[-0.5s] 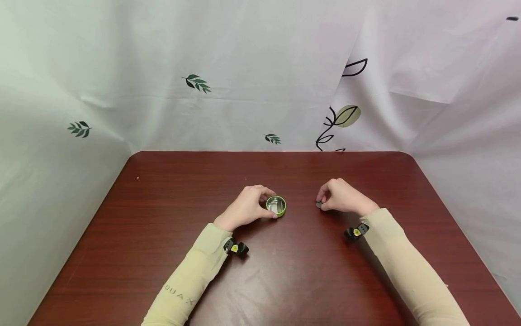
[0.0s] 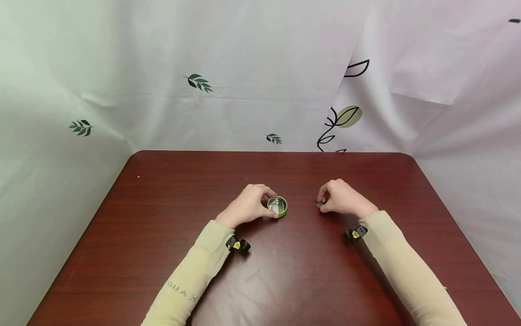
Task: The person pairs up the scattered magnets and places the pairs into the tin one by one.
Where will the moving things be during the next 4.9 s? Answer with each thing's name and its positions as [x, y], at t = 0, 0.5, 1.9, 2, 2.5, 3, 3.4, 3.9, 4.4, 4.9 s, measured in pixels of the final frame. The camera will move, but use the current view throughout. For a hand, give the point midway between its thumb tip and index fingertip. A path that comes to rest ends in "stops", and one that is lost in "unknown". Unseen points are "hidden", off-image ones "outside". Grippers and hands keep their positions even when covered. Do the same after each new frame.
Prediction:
dark gray round magnet pair: [319, 205] [319, 204] [313, 199] [312, 199] [308, 198] [302, 194] [298, 192] [294, 190] [290, 190] [286, 192]
right hand: [318, 208] [318, 207] [312, 202] [310, 202] [307, 200] [300, 197] [297, 196] [292, 194] [288, 194] [283, 195]

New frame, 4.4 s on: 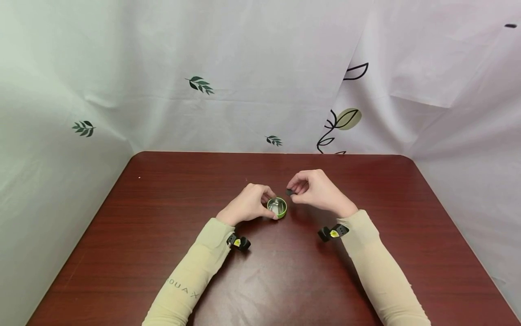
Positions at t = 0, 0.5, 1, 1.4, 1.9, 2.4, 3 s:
dark gray round magnet pair: [290, 191] [285, 193] [281, 195] [278, 198] [276, 203] stops
right hand: [288, 195] [282, 196] [278, 199] [275, 202] stops

